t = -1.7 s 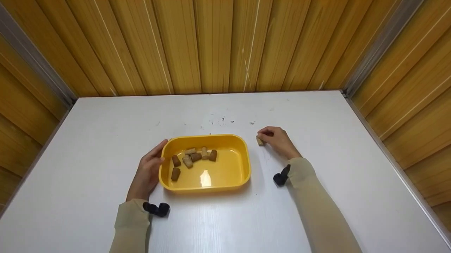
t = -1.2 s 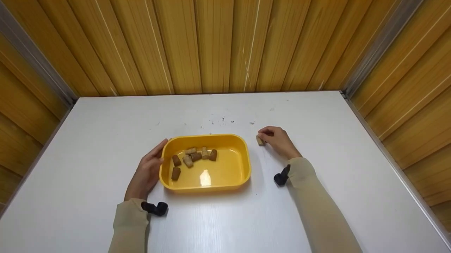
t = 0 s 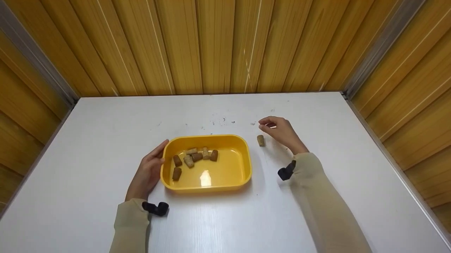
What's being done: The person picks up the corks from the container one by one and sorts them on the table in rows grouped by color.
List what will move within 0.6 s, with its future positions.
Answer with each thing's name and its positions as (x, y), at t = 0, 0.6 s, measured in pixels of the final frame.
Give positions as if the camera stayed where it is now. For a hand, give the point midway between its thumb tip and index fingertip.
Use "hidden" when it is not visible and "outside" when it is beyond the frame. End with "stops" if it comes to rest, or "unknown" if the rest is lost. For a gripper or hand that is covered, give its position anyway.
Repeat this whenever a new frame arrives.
right hand: (264, 127) (251, 129)

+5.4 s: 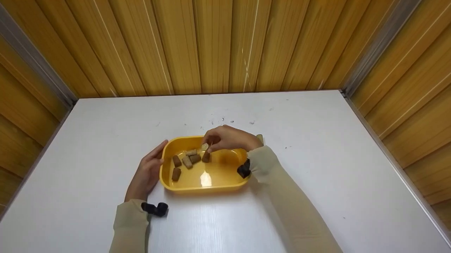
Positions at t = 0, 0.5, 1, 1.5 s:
light tan cork: (205, 147) (214, 138) (224, 130) (242, 128)
right hand: (210, 152) (218, 142) (227, 133) (246, 126)

